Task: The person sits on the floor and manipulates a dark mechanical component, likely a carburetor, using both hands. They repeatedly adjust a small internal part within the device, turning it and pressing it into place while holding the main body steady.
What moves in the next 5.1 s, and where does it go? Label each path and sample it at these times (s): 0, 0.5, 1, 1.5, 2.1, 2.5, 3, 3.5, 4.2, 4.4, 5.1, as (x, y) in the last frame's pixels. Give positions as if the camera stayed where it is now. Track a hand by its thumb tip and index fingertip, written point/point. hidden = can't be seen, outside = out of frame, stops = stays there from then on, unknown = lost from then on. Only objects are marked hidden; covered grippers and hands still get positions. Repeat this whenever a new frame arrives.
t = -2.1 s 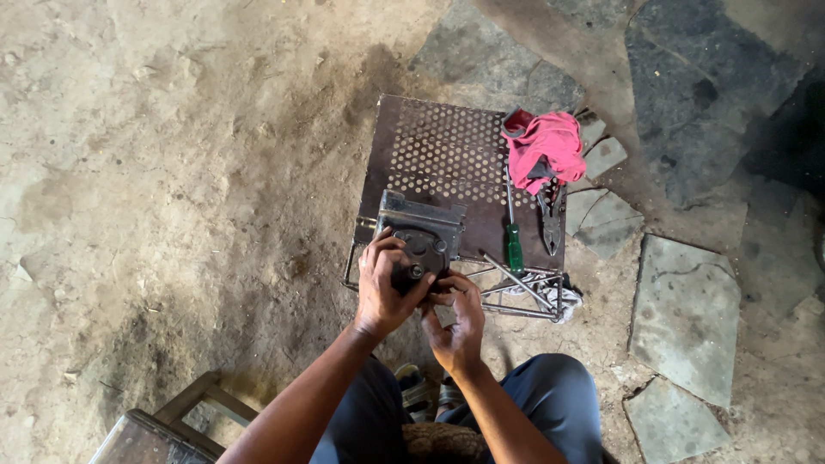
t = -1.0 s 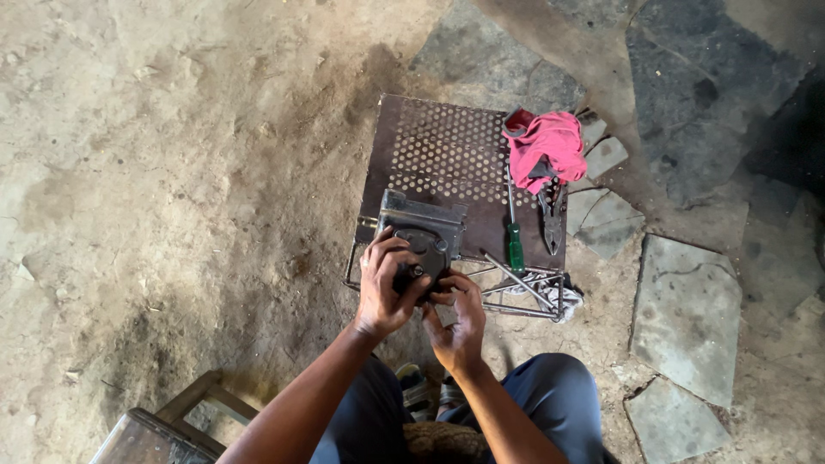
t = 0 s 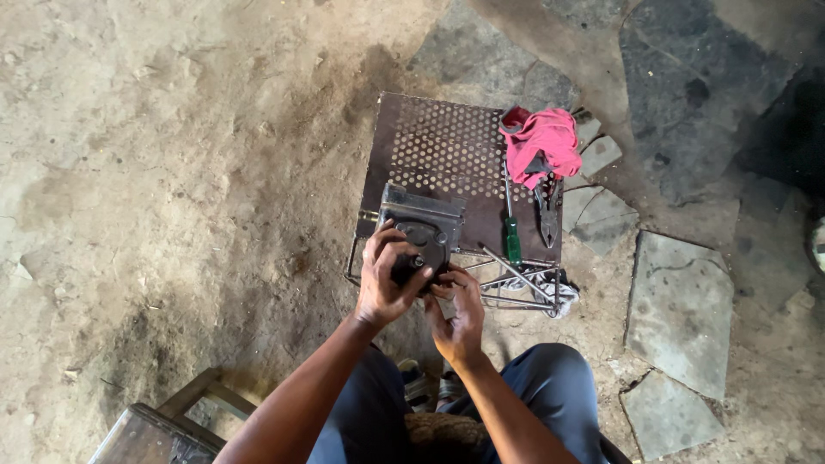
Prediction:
left hand: (428, 269)/(414, 248) (431, 269)/(412, 247) (429, 271)/(415, 250) (430, 273)/(414, 247) (429, 274)/(408, 256) (402, 233)/(405, 222) (411, 231)/(399, 224) (397, 238)/(402, 223) (395, 235)/(401, 223) (402, 236)/(397, 226) (406, 235)/(398, 224)
right hand: (429, 296)/(434, 281) (445, 259)/(453, 242) (442, 240)/(446, 231) (445, 250)/(447, 221) (441, 244)/(443, 233) stops

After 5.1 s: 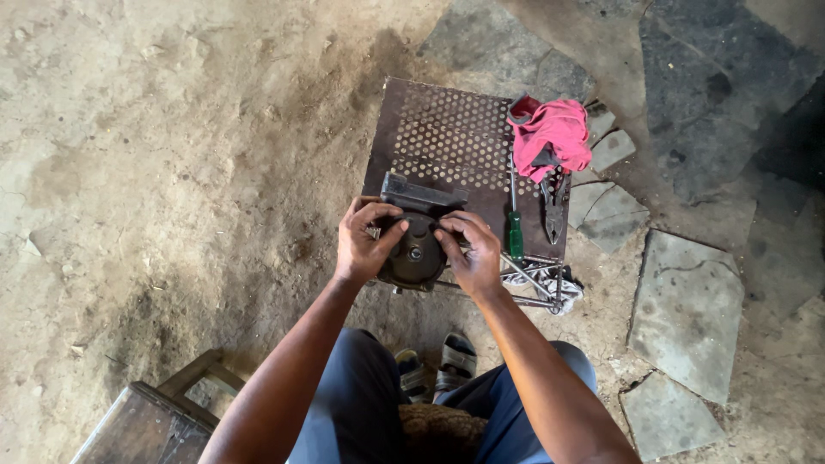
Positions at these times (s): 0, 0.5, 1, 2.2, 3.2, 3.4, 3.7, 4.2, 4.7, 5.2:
left hand: (404, 224)/(396, 212) (398, 225)/(395, 210) (341, 225)/(330, 218) (398, 232)/(401, 203) (401, 222)/(398, 209) (405, 220)/(391, 211) (399, 221)/(396, 208) (394, 224)/(398, 209) (402, 224)/(394, 206) (403, 222)/(393, 212)

